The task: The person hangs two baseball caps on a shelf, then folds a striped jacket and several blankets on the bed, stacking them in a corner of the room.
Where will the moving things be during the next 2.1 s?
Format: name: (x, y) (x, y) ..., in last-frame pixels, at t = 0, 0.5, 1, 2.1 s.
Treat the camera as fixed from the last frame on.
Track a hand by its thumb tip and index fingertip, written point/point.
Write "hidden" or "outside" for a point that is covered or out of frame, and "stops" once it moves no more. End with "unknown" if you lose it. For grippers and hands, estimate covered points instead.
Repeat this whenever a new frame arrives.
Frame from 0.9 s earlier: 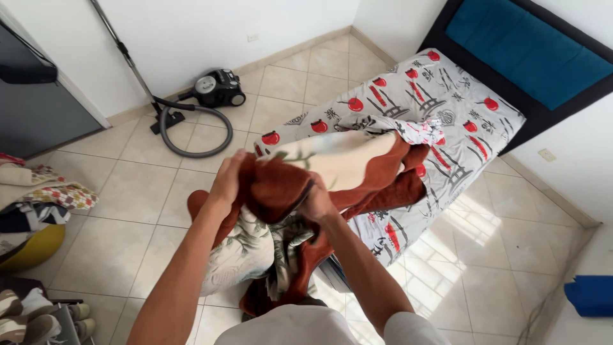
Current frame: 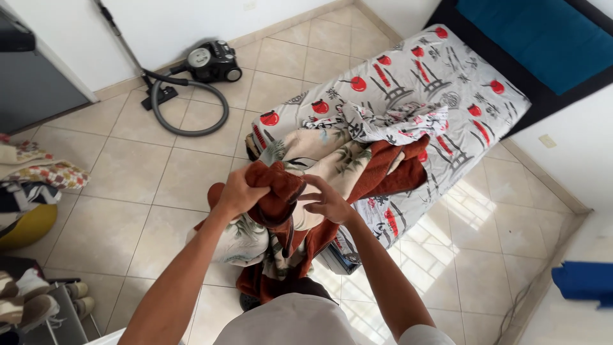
rust and cream leaf-print blanket: (297, 196) (268, 201) (240, 203) (230, 183)
left hand: (268, 189)/(267, 172) (140, 172)/(139, 162) (113, 170)/(142, 161) (113, 129)/(127, 143)
right hand: (309, 209)/(299, 178) (306, 173)/(306, 165) (173, 158)/(169, 147) (258, 185)/(268, 152)

